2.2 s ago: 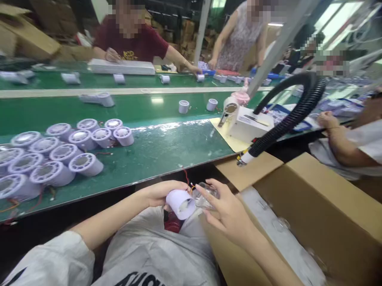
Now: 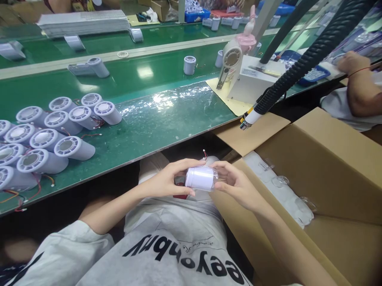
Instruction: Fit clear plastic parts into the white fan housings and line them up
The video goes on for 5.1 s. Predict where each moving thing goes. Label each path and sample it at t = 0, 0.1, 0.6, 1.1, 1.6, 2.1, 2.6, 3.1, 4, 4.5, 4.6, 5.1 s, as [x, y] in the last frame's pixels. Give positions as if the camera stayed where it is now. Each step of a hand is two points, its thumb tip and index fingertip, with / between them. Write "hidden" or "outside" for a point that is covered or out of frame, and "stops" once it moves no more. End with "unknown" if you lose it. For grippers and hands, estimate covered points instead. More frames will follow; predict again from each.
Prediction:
white fan housing with wires: [199, 179] [199, 179] [199, 180] [200, 183] [201, 184] [200, 182] [196, 176] [174, 174] [218, 200] [217, 179] [212, 178] [209, 177]
clear plastic sleeve: [205, 179] [205, 179] [206, 181] [207, 184] [208, 185] [207, 183] [221, 183] [236, 184] hidden hidden hidden hidden
left hand: [195, 199]/[206, 163] [195, 198]/[206, 163] [196, 199]/[207, 164] [196, 203]/[207, 166] [196, 206]/[208, 168] [195, 202]/[205, 165] [189, 194]/[201, 167] [172, 159]/[177, 167] [226, 187]/[225, 197] [222, 171]/[219, 173] [217, 167]/[213, 171] [212, 167]/[213, 170]
right hand: [211, 183]/[209, 169] [211, 181]/[208, 168] [214, 169]/[209, 175] [217, 174]/[210, 176] [215, 167]/[207, 191] [213, 164]/[203, 189] [229, 164]/[217, 186] [257, 166]/[237, 189] unknown

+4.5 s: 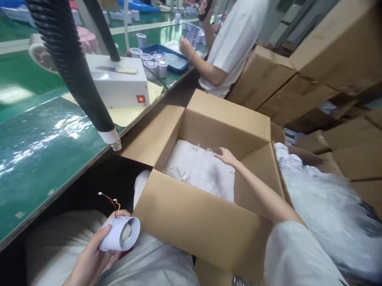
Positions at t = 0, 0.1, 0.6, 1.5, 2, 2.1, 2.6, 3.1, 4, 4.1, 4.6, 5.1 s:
white fan housing with wires: [121, 234] [117, 229] [117, 225] outside outside outside outside outside outside outside outside outside
clear plastic sleeve: hidden hidden [214, 155] [89, 261] [66, 283] [71, 277] outside outside outside outside outside outside
left hand: [118, 222]/[127, 216] [114, 218]/[122, 217] [118, 213]/[122, 214] [79, 277]/[82, 255] [79, 283]/[76, 262] [77, 283]/[74, 262] outside/[81, 249] outside/[51, 268] outside outside outside outside
right hand: [215, 153]/[218, 149] [204, 149]/[208, 146] [213, 152]/[214, 155] [102, 275]/[98, 260] [83, 270]/[99, 268] [89, 258]/[103, 259] [73, 268]/[92, 279] outside outside/[73, 275] outside/[76, 273] outside/[83, 285] [64, 277]/outside

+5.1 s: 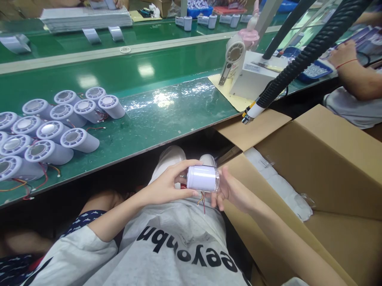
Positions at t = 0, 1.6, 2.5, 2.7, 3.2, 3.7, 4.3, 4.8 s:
white fan housing with wires: [202, 178] [198, 178] [102, 55] [104, 63] [115, 60] stops
white fan housing with wires: [111, 106] [111, 106] [111, 106] [111, 106] [114, 113] [136, 129] [167, 172] [183, 168]
white fan housing with wires: [88, 110] [88, 110] [88, 110] [88, 110] [88, 110] [111, 118] [136, 118] [136, 118]
clear plastic sleeve: [207, 179] [200, 178] [108, 60] [110, 68] [120, 63] stops
clear plastic sleeve: hidden hidden hidden hidden hidden [241, 166] [188, 160] [191, 166]
left hand: [199, 195]/[204, 165] [193, 190]/[200, 161] [120, 61]/[115, 54] [113, 67]/[106, 61] [122, 107]/[113, 101] [142, 126]/[135, 123] [174, 163]/[176, 165] [186, 184]/[189, 156]
right hand: [222, 164]/[200, 178] [207, 191]/[202, 168] unknown

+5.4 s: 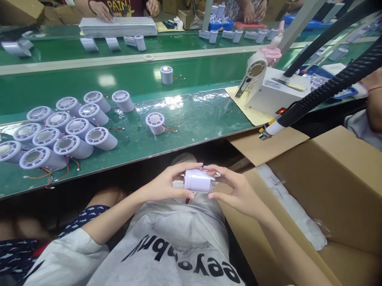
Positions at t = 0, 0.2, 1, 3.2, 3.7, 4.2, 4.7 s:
white fan housing with wires: [198, 180] [198, 182] [199, 184] hidden [176, 65] stops
white fan housing with wires: [155, 122] [155, 122] [155, 122] [155, 122] [155, 122] [171, 143] [193, 176]
clear plastic sleeve: [204, 181] [204, 183] [205, 185] hidden [176, 68] stops
clear plastic sleeve: hidden hidden hidden hidden hidden [285, 169] [212, 173]
right hand: [208, 196]/[205, 169] [208, 197]/[206, 173] [213, 177]/[208, 181] unknown

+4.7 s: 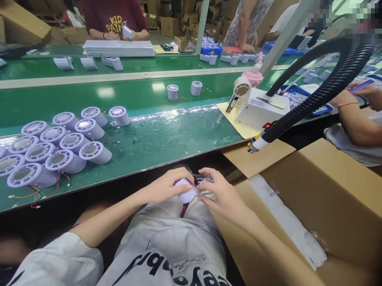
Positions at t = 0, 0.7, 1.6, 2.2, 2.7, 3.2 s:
white fan housing with wires: [186, 191] [189, 191] [189, 201] [193, 197] [232, 163] [244, 160]
clear plastic sleeve: [204, 187] [197, 192] [196, 201] [200, 199] [232, 167] [243, 163]
left hand: [193, 187]/[195, 187] [191, 204]/[194, 176] [186, 224]/[197, 184] [189, 218]/[199, 179] [233, 158]/[233, 152] [246, 155]/[244, 152]
right hand: [201, 194]/[197, 191] [200, 205]/[195, 190] [200, 211]/[199, 189] [207, 199]/[203, 188] [238, 173]/[237, 168] [248, 168]/[247, 163]

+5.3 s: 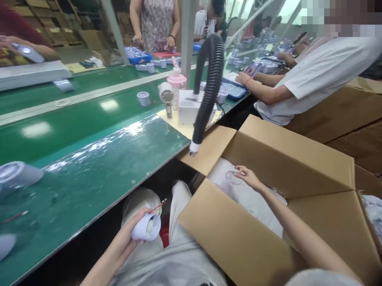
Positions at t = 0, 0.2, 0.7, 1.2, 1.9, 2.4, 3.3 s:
white fan housing with wires: hidden [150, 226] [147, 235] [158, 225] [163, 223] [165, 227] [168, 228]
clear plastic sleeve: [233, 177] [235, 184] [180, 218] [167, 218] [169, 221] [172, 225] [174, 226]
right hand: [233, 171]/[238, 175] [236, 179]/[243, 188] [172, 237]/[159, 216] [156, 220]/[165, 232] [168, 245]/[160, 224] [169, 241]/[165, 219] [168, 207]/[167, 238]

